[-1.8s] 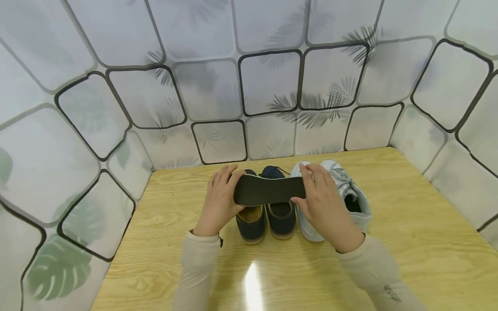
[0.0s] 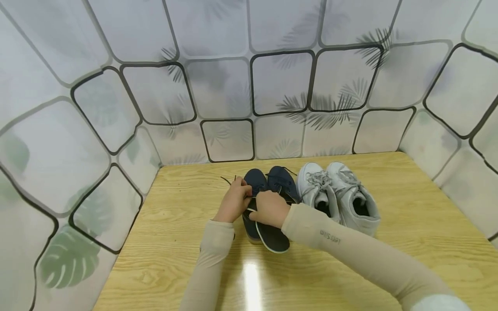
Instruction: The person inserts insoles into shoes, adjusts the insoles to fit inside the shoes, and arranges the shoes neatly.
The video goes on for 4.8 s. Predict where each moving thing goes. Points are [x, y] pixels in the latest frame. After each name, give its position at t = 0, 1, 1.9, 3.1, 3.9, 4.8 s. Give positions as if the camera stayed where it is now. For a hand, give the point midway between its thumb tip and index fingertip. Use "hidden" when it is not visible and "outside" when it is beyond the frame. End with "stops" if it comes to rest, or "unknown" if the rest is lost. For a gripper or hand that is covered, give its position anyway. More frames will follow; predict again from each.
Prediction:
black insole: [265, 226] [256, 211] stops
right hand: [256, 217] [258, 228] [256, 222] [252, 232] stops

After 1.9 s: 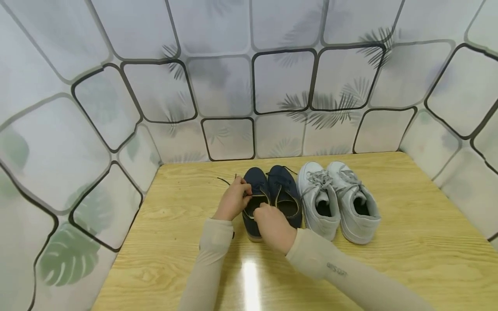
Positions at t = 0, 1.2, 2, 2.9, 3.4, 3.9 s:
right hand: [256, 221] [253, 231] stops

